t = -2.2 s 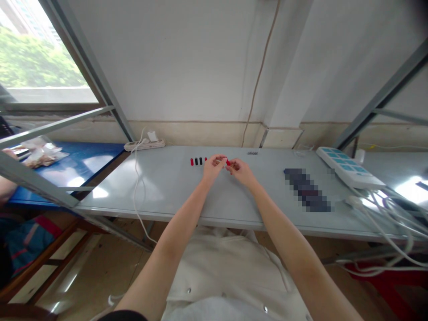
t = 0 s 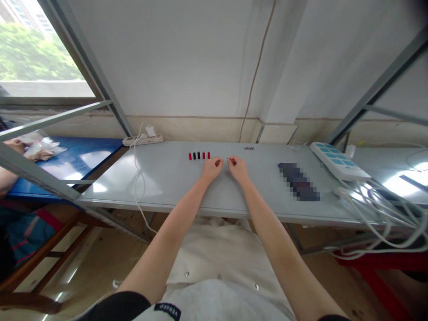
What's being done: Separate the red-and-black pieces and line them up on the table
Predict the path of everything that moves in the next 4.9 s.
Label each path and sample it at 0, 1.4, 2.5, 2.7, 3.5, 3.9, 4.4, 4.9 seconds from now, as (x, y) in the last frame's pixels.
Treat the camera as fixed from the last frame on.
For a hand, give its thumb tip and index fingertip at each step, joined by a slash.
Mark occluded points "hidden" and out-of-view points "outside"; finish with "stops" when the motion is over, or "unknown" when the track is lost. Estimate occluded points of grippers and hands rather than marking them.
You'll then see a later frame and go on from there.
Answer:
small red piece: (209, 155) hidden (227, 159) (226, 158) (219, 160) (221, 161) (221, 163) (235, 152)
left hand: (223, 161)/(223, 165) (213, 161)/(208, 149) (226, 159)/(226, 158) (224, 156)/(225, 160) (220, 153)/(219, 159) (222, 157)/(220, 161) stops
right hand: (229, 160)/(226, 161) (225, 162)/(223, 164) (233, 153)/(232, 165) (233, 153)/(233, 165) (221, 162)/(221, 163) (221, 165)/(221, 166) (221, 167)/(221, 168) (233, 156)/(234, 157)

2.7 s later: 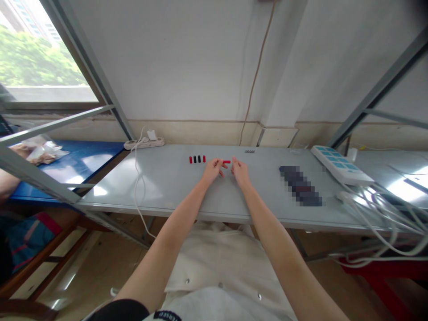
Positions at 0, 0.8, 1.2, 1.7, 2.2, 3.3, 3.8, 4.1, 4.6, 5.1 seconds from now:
small red piece: (227, 161) (220, 163) (222, 165) (221, 167) (235, 155) (239, 152) stops
left hand: (224, 159)/(225, 163) (220, 156)/(219, 163) (222, 160)/(220, 165) (222, 160)/(219, 167) (221, 161)/(220, 165) (226, 167)/(225, 170) (226, 167)/(226, 171) (226, 167)/(226, 171) (224, 168)/(223, 163) (209, 163)/(202, 151)
right hand: (234, 156)/(233, 169) (222, 166)/(221, 167) (222, 169)/(222, 170) (221, 171)/(221, 172) (234, 159)/(235, 160) (238, 157)/(239, 156) (240, 158)/(240, 158) (240, 157)/(240, 158) (240, 158)/(240, 158) (241, 160)/(244, 161)

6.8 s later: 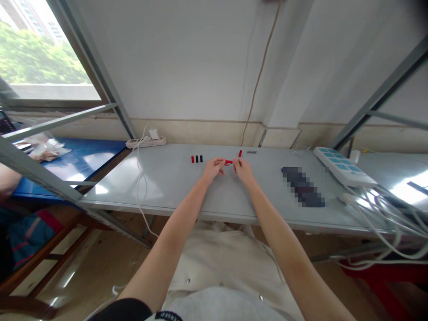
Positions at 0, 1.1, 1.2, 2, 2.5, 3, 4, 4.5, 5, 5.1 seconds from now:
small red piece: (228, 161) (219, 160) (221, 161) (225, 168) (234, 162) (242, 155) stops
small black piece: (201, 159) (201, 159) (201, 159) (201, 159) (201, 159) (201, 159) (201, 159) (201, 159) (212, 159) (214, 159)
left hand: (226, 160)/(226, 161) (217, 156)/(218, 159) (220, 156)/(220, 160) (228, 161)/(225, 165) (227, 164)/(226, 166) (227, 168)/(228, 170) (228, 169)/(229, 171) (221, 166)/(221, 162) (209, 162)/(201, 152) (208, 162)/(202, 153)
right hand: (233, 158)/(236, 167) (231, 162)/(231, 166) (232, 161)/(232, 165) (224, 169)/(224, 171) (232, 164)/(233, 165) (240, 158)/(242, 159) (243, 159)/(242, 159) (242, 159)/(243, 159) (246, 157)/(246, 159) (245, 155)/(244, 158)

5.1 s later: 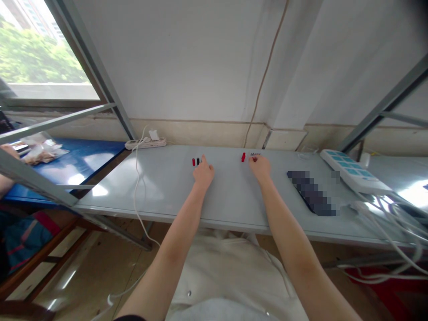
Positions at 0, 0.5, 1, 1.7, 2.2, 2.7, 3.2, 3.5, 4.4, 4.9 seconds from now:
small black piece: (216, 162) (230, 163) (231, 164) (232, 165) (231, 165) (226, 165) (228, 165) (227, 163) (230, 170) (249, 163)
left hand: (210, 166)/(203, 156) (227, 163)/(227, 161) (229, 165)/(230, 162) (228, 166)/(229, 164) (226, 164)/(228, 166) (221, 161)/(223, 169) (224, 159)/(224, 167) (223, 158)/(223, 164) (228, 162)/(230, 165) (230, 171)/(232, 173)
right hand: (249, 158)/(248, 161) (235, 162)/(234, 171) (238, 161)/(237, 172) (237, 161)/(238, 171) (235, 162)/(236, 170) (231, 166)/(232, 164) (237, 162)/(236, 173) (238, 161)/(237, 169) (227, 174)/(229, 175) (246, 166)/(247, 166)

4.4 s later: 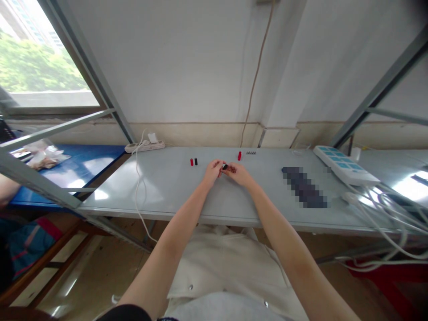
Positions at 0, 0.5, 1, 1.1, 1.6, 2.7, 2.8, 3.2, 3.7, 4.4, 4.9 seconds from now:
small black piece: (225, 167) (244, 160) (240, 158) stops
small black piece: (196, 161) (196, 161) (196, 161) (196, 161) (196, 161) (196, 161) (198, 162) (208, 162) (221, 163) (227, 163) (224, 161)
left hand: (224, 160)/(226, 163) (226, 169)/(228, 171) (228, 170)/(229, 173) (228, 170)/(230, 172) (228, 171)/(230, 173) (209, 163)/(202, 154) (206, 163)/(197, 153) (203, 164)/(196, 158) (221, 159)/(220, 164) (225, 161)/(224, 164) (222, 160)/(221, 159)
right hand: (223, 172)/(226, 173) (242, 164)/(243, 164) (239, 162)/(240, 163) (239, 162)/(240, 162) (244, 164)/(243, 162) (244, 164)/(245, 164) (243, 163)/(243, 164) (232, 165)/(232, 167) (228, 161)/(230, 171) (232, 159)/(233, 170) (229, 160)/(230, 165)

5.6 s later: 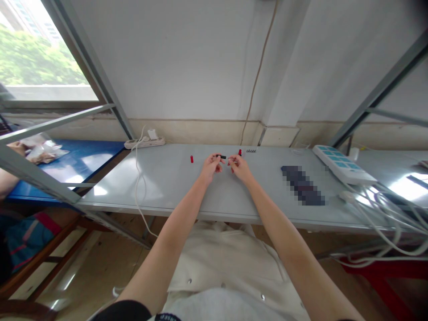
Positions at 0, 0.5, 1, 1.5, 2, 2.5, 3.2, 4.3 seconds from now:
small black piece: (223, 157) (224, 161) (224, 165) (224, 165) (230, 164) (242, 160) (238, 161) (238, 161)
left hand: (221, 156)/(220, 155) (227, 160)/(225, 161) (225, 159)/(223, 162) (226, 160)/(225, 163) (225, 163)/(225, 164) (224, 167)/(226, 167) (225, 167)/(227, 168) (187, 160)/(186, 157)
right hand: (228, 159)/(228, 160) (228, 160)/(228, 161) (225, 166)/(224, 166) (225, 169)/(225, 169) (229, 167)/(231, 169) (241, 163)/(242, 164) (242, 164)/(243, 163) (243, 165)/(247, 164)

